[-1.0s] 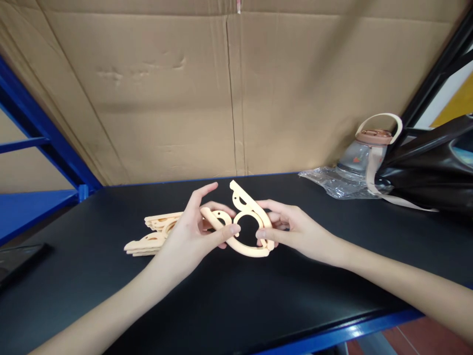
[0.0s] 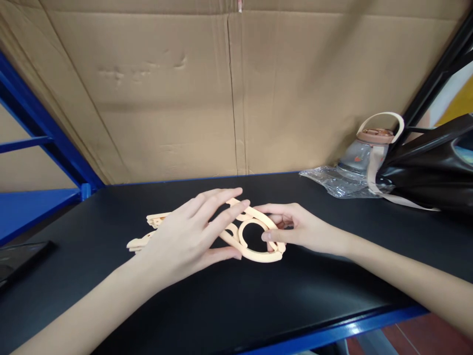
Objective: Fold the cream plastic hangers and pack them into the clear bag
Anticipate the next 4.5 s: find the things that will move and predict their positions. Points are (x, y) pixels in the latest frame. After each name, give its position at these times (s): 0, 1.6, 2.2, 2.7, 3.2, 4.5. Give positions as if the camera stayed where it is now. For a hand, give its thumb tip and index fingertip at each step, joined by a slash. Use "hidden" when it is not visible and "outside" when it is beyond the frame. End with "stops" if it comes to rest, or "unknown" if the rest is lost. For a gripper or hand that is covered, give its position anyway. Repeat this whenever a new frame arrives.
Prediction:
cream folding hanger: (250, 233) (262, 259) (173, 217) (172, 224) (174, 225) (253, 180)
cream folding hanger: (154, 227) (154, 227) (154, 227) (154, 227) (174, 232) (254, 184)
cream folding hanger: hidden (171, 236) (171, 236) (171, 236) (174, 237) (253, 189)
cream folding hanger: hidden (171, 241) (171, 241) (171, 241) (174, 241) (253, 192)
cream folding hanger: hidden (171, 246) (171, 246) (171, 246) (174, 246) (253, 196)
left hand: (239, 249)/(248, 205) (256, 272)/(268, 229) (170, 231)/(180, 202) (169, 240)/(174, 211) (163, 247)/(183, 204) (249, 201)/(254, 168)
right hand: (261, 240)/(243, 212) (253, 266)/(251, 261) (261, 213)/(255, 211) (260, 219)/(256, 219) (260, 222)/(256, 225) (326, 183)/(326, 174)

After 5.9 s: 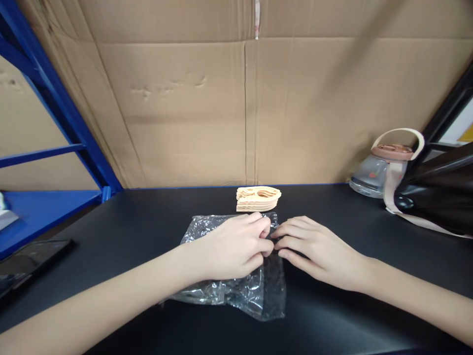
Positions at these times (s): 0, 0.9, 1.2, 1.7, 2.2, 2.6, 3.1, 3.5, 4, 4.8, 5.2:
cream folding hanger: (258, 191) (257, 194) (265, 186) (265, 248) (249, 251) (234, 258) (223, 258) (236, 253) (231, 260) (239, 247) (239, 245)
clear plastic bag: (229, 266) (208, 285) (207, 278) (225, 285) (223, 287) (223, 296) (222, 293) (235, 288) (241, 292) (249, 279) (250, 276)
left hand: (261, 251)/(260, 260) (241, 247)/(245, 261) (238, 249)/(244, 258) (254, 249)/(257, 253) (226, 223)/(227, 226) (238, 234)/(234, 241) (239, 233)/(236, 229) (231, 233)/(236, 233) (236, 238)/(245, 240) (247, 252)/(253, 229) (247, 255)/(258, 233)
right hand: (281, 256)/(272, 256) (262, 203)/(257, 183) (268, 199)/(265, 179) (270, 268)/(273, 243) (269, 261)/(267, 257) (254, 260)/(255, 259) (261, 277)/(241, 266) (256, 262)/(252, 258) (250, 268)/(253, 248) (253, 258)/(252, 240) (254, 252)/(261, 240)

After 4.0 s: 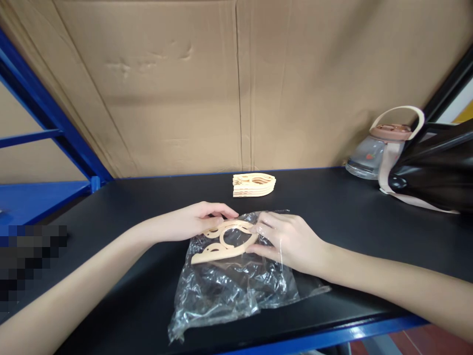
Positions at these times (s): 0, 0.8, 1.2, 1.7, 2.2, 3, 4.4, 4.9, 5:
cream folding hanger: (228, 242) (236, 230) (236, 228) stops
cream folding hanger: (253, 179) (253, 179) (253, 179) (253, 179) (253, 178) (313, 246) (290, 265) (289, 265) (286, 265)
clear plastic bag: (238, 271) (246, 259) (247, 256) (249, 254) (251, 255) (250, 260) hidden (256, 264) (256, 264)
left hand: (232, 221)/(241, 223) (243, 234)/(250, 213) (243, 237)/(254, 216) (239, 232)/(251, 210) (280, 236)/(288, 236) (280, 221)/(279, 236) unknown
right hand: (247, 249)/(250, 230) (250, 240)/(248, 223) (250, 234)/(258, 223) (286, 174)/(279, 174) (255, 192)/(246, 170) (317, 265)/(293, 233) (319, 261)/(310, 264) (322, 264)/(321, 270) (322, 262)/(319, 267)

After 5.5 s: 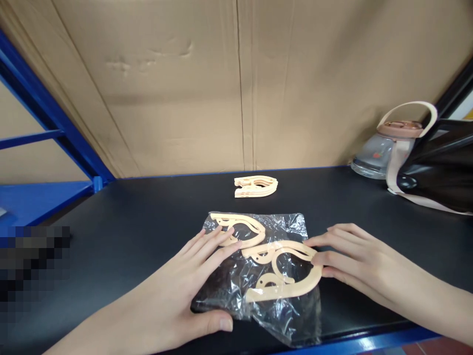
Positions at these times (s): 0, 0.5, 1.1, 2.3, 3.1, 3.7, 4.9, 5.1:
cream folding hanger: (284, 269) (276, 275) (273, 271) (237, 269) (229, 276) stops
clear plastic bag: (258, 269) (258, 270) (258, 266) (260, 254) (258, 262) (261, 265) (248, 261) (248, 261)
right hand: (324, 266)/(316, 268) (319, 276)/(311, 278) (312, 279)/(301, 272) (314, 252)/(293, 238) (292, 204)/(277, 209) (289, 224)/(301, 232) (243, 272)/(217, 223) (261, 247)/(229, 224)

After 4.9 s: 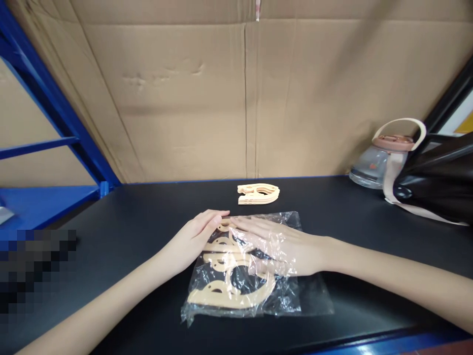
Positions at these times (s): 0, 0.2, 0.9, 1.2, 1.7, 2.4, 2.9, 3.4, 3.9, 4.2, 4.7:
cream folding hanger: (258, 191) (258, 191) (258, 191) (256, 191) (279, 204) (335, 216) (314, 234) (295, 235) (259, 235) (262, 237) (256, 237)
left hand: (221, 216)/(231, 215) (220, 215)/(228, 215) (216, 209)/(223, 208) (216, 210)/(224, 209) (256, 231)/(252, 185) (289, 238)/(295, 242) (291, 237)/(289, 251) (244, 217)/(253, 207) (226, 224)/(234, 217) (221, 219)/(229, 210) (207, 216)/(208, 221)
right hand: (251, 276)/(226, 228) (267, 252)/(237, 229) (264, 198)/(258, 182) (260, 206)/(252, 184) (281, 226)/(271, 183) (334, 237)/(324, 199) (302, 255)/(303, 228) (295, 257)/(303, 230) (267, 256)/(270, 224) (282, 247)/(287, 227) (283, 246)/(281, 238)

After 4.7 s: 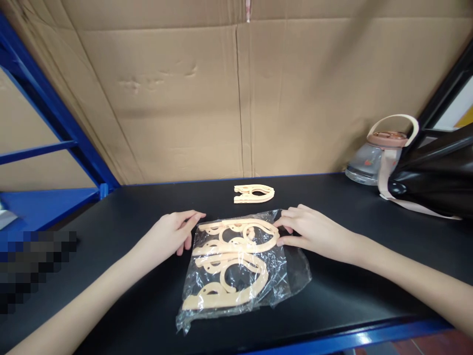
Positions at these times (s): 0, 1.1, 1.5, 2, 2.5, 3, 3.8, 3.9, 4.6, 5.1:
cream folding hanger: (245, 235) (234, 233) (232, 233) (232, 224) stops
cream folding hanger: (253, 192) (253, 192) (253, 192) (253, 192) (253, 192) (253, 184) (307, 249) (302, 255) (274, 259) (262, 263)
clear plastic bag: (244, 266) (247, 264) (245, 264) (248, 255) (250, 256) (250, 256) (254, 257) (253, 257) (248, 257) (247, 260)
left hand: (201, 216)/(204, 220) (211, 217)/(216, 224) (217, 224)/(221, 225) (222, 239)/(230, 220) (222, 234)/(228, 218) (217, 227)/(222, 209) (272, 254)/(280, 262) (277, 256)/(280, 265) (223, 265)/(239, 223) (206, 294)/(213, 235)
right hand: (274, 243)/(274, 235) (267, 258)/(250, 255) (272, 251)/(245, 248) (282, 235)/(272, 240) (264, 195)/(259, 181) (256, 196)/(254, 176) (312, 268)/(293, 232) (311, 278)/(289, 240) (284, 288)/(264, 248) (301, 267)/(280, 247)

